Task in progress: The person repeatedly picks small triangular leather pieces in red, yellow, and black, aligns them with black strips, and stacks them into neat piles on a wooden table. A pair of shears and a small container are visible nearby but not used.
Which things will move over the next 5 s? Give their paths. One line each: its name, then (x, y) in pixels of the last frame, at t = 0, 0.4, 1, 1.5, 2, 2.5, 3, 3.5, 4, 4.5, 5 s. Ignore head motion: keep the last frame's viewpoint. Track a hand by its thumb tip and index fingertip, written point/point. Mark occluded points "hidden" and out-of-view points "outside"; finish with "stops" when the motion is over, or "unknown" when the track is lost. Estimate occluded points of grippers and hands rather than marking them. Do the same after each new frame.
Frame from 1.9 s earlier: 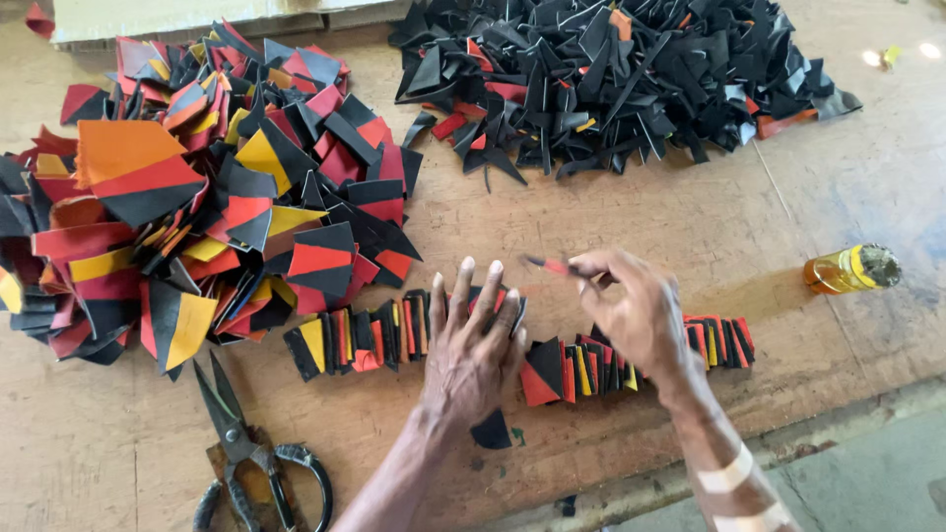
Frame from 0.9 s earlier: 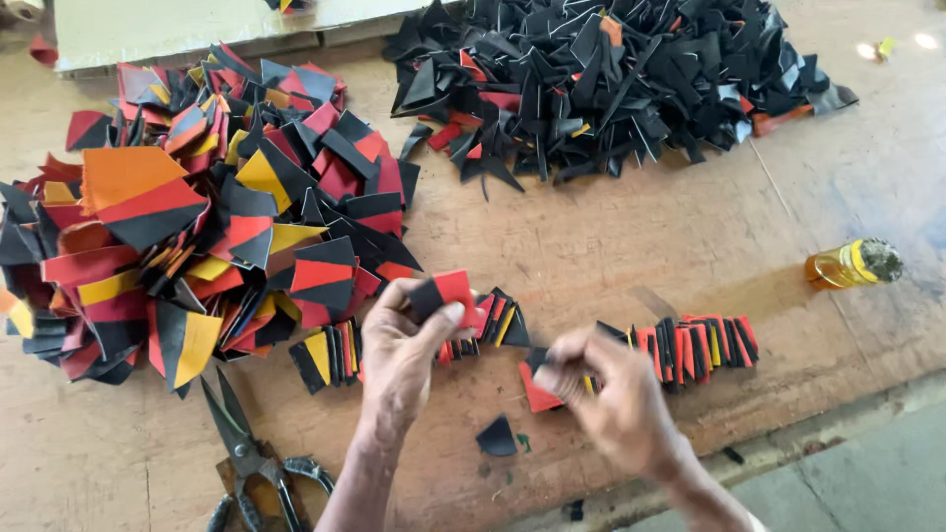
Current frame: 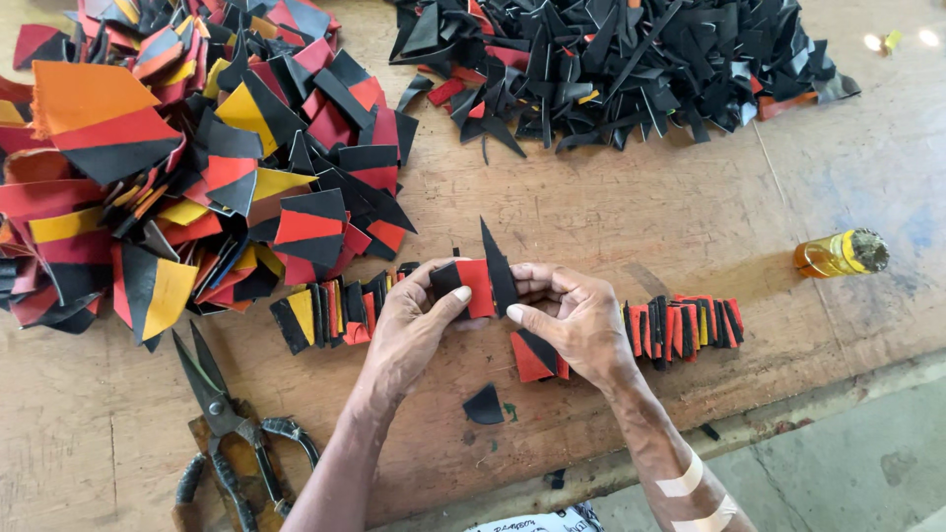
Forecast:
long black leather triangle: (498, 272) (494, 269) (491, 268) (487, 272) (491, 276) (490, 277) (490, 279) (498, 292) stops
left hand: (466, 290)/(473, 266) (466, 290)/(466, 262) (472, 299)/(461, 261) (476, 301)/(456, 255) (480, 309)/(462, 254) (480, 309)/(453, 247) (476, 296)/(470, 266) (476, 300)/(478, 279) (482, 298)/(470, 272) (480, 297)/(474, 273) (478, 294)/(470, 280)
right hand: (515, 313)/(513, 273) (510, 309)/(509, 270) (503, 300)/(499, 279) (499, 306)/(496, 287) (504, 311)/(495, 290) (496, 311)/(499, 295) (495, 298)/(493, 284) stops

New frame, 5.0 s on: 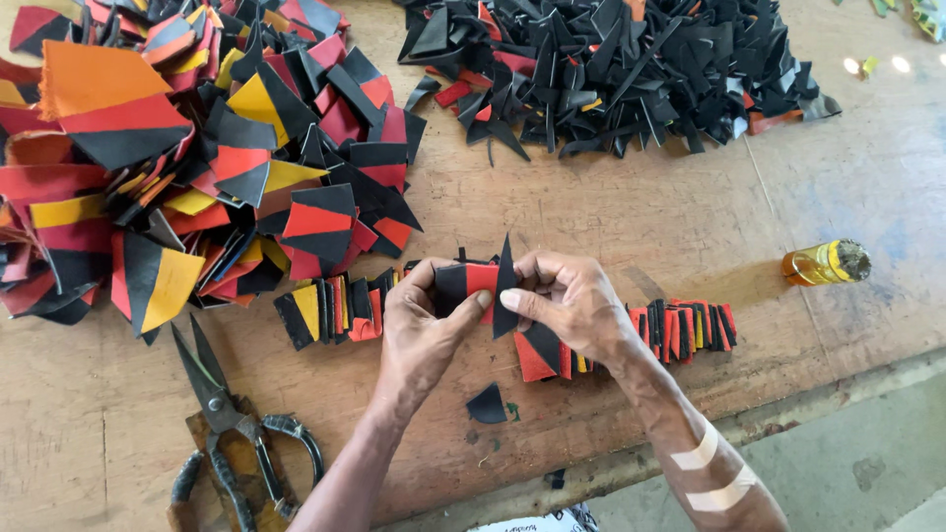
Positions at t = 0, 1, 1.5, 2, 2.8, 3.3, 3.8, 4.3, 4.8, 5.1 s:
red and black leather piece: (467, 291) (473, 312) (477, 315) (452, 347) (427, 404) (429, 410) (294, 202) (293, 193) stops
long black leather triangle: (504, 288) (509, 306) (510, 312) (484, 340) (453, 387) (458, 395) (330, 193) (330, 174) stops
yellow and black leather piece: hidden hidden hidden hidden (510, 294) (510, 294) (510, 294) (508, 283) (507, 271) (509, 269)
small black rounded wedge: (486, 405) (486, 405) (486, 405) (486, 405) (458, 433) (484, 418) (508, 408) stops
left hand: (488, 295)/(479, 281) (485, 294)/(479, 273) (489, 300)/(485, 291) (463, 334)/(460, 313) (427, 435)/(417, 402) (427, 427)/(406, 394) (338, 217)/(298, 174) (516, 326)/(520, 256) (498, 303)/(506, 251) (501, 308)/(508, 254)
right hand: (509, 297)/(506, 287) (508, 293)/(507, 284) (509, 300)/(511, 298) (514, 367)/(521, 342) (436, 396)/(453, 394) (491, 426)/(505, 414) (563, 316)/(578, 293) (524, 304)/(531, 271) (526, 300)/(530, 262) (516, 297)/(525, 264)

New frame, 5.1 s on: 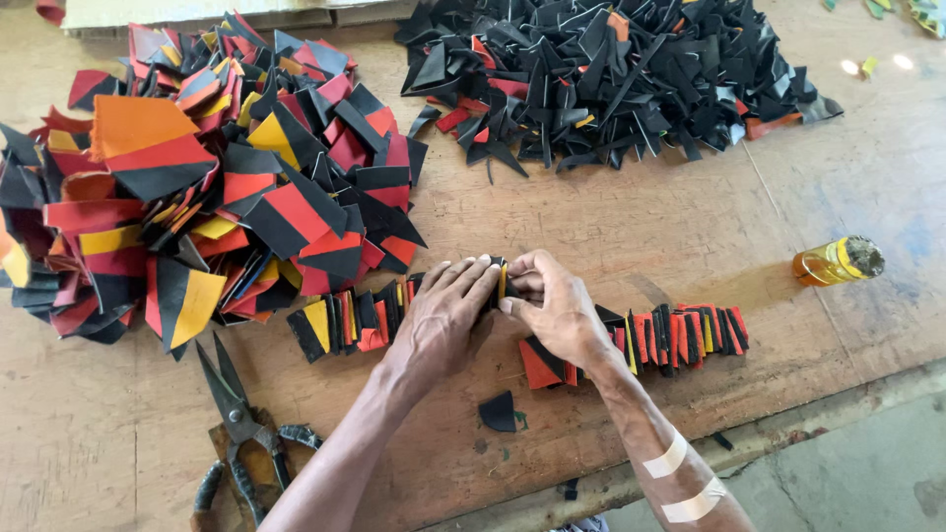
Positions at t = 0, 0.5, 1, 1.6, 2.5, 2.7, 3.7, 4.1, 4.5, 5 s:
yellow and black leather piece: (503, 281) (504, 298) (554, 276) (480, 328) (441, 312) (441, 312) (440, 305) (443, 301) stops
black four-sided leather piece: hidden hidden (595, 285) (509, 314) (485, 309) (482, 306) (476, 298) (481, 294) stops
left hand: (489, 316)/(492, 264) (486, 309)/(496, 258) (477, 332)/(463, 278) (459, 309)/(472, 290) (440, 313)/(444, 292) (439, 312)/(444, 291) (444, 318)/(443, 285) (458, 328)/(435, 268) (455, 325)/(425, 264) (457, 326)/(432, 269)
right hand: (503, 305)/(511, 274) (512, 305)/(518, 268) (578, 291)/(577, 264) (512, 329)/(518, 318) (500, 319)/(496, 299) (496, 316)/(495, 293) (485, 315)/(488, 290) (476, 321)/(484, 288) (479, 317)/(482, 289) (478, 324)/(470, 299)

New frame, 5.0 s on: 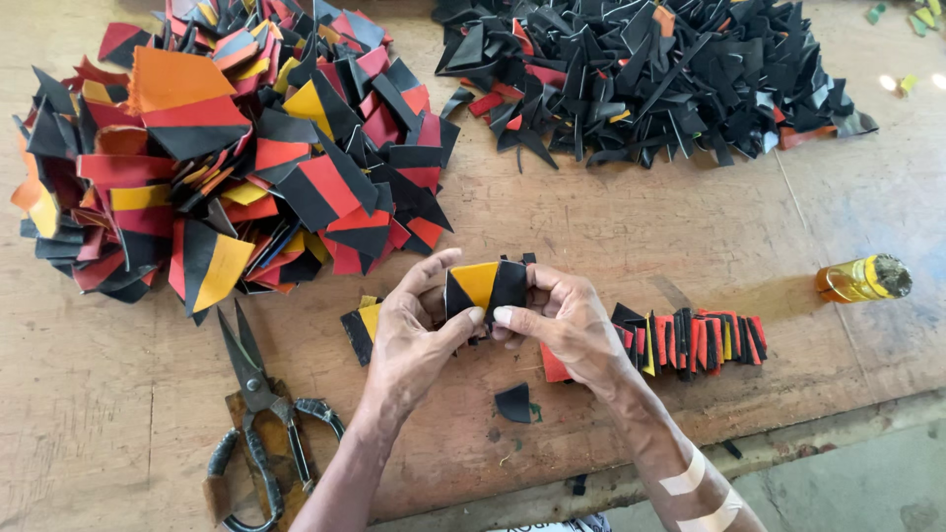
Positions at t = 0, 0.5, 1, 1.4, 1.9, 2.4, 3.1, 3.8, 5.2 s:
yellow and black leather piece: (470, 290) (466, 300) (472, 304) (472, 301) (473, 313) (474, 317) (476, 322) (483, 334) (454, 414)
black four-sided leather piece: (508, 287) (505, 300) (507, 311) (512, 304) (512, 314) (512, 316) (513, 321) (507, 325) (476, 389)
small black rounded wedge: (514, 403) (514, 403) (514, 403) (514, 403) (514, 403) (514, 403) (514, 403) (514, 403) (551, 286)
row of stacked leather pieces: (438, 310) (438, 310) (438, 310) (438, 310) (438, 310) (438, 310) (438, 310) (438, 310) (492, 265)
left hand: (480, 314)/(458, 254) (486, 315)/(474, 275) (480, 312)/(478, 284) (488, 309)/(469, 280) (482, 303)/(482, 281) (483, 306)/(483, 288) (482, 309)/(486, 294) (482, 318)/(490, 305) (468, 314)/(480, 265)
right hand: (502, 314)/(493, 287) (501, 317)/(490, 303) (508, 313)/(496, 301) (508, 304)/(498, 297) (510, 303)/(503, 293) (506, 305)/(502, 295) (507, 295)/(500, 300) (498, 303)/(494, 304) (546, 287)/(545, 276)

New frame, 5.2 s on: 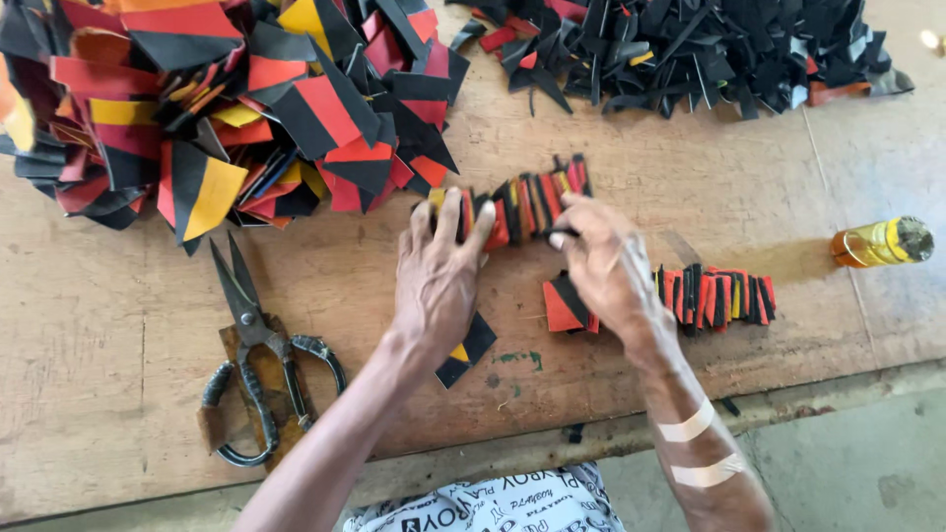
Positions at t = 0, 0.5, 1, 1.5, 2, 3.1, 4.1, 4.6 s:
yellow and black leather piece: (454, 361) (448, 351) (445, 349) (449, 346) (449, 353) (463, 326) (456, 328) (453, 328)
black four-sided leather piece: (477, 337) (471, 330) (468, 324) (471, 325) (473, 333) (493, 322) (483, 324) (486, 326)
small black rounded wedge: (562, 236) (494, 361) (460, 313) (472, 325) (479, 358) (479, 352) (484, 350) (461, 329)
left hand: (473, 261)/(489, 209) (451, 384)/(443, 351) (455, 389)/(447, 357) (455, 391)/(448, 354) (456, 393)/(451, 355) (439, 377)/(440, 349) (438, 381)/(437, 356) (438, 393)/(440, 353)
right hand: (556, 236)/(557, 225) (481, 362)/(493, 352) (465, 331)/(475, 326) (465, 331)/(473, 328) (457, 330)/(466, 326) (472, 352)/(483, 347) (472, 359)/(484, 343) (453, 340)/(463, 336)

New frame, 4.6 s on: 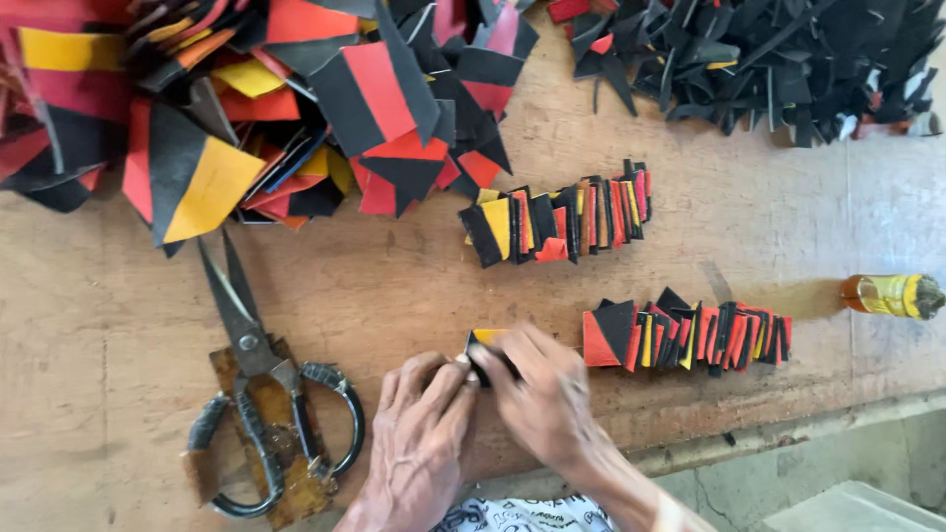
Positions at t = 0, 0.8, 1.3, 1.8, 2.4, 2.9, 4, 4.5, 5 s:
yellow and black leather piece: (482, 346) (494, 357) (488, 353) (503, 361) (505, 350) (499, 349) (488, 348) (488, 348) (481, 350)
black four-sided leather piece: (527, 352) (530, 355) (523, 356) (540, 334) (525, 314) (513, 312) (524, 363) (522, 363) (514, 365)
small black rounded wedge: (495, 350) (512, 383) (541, 293) stops
left hand: (464, 422)/(471, 378) (474, 418)/(476, 380) (468, 371)/(450, 328) (519, 374)/(492, 337) (517, 335)/(508, 318) (501, 332)/(493, 317) (504, 340)/(486, 312) stops
right hand: (485, 362)/(496, 358) (487, 361)/(500, 357) (542, 306)/(560, 279) (522, 367)/(516, 382) (536, 357)/(519, 362) (535, 350)/(513, 360) (532, 338)/(525, 337) (519, 328)/(512, 329) (509, 336)/(507, 334)

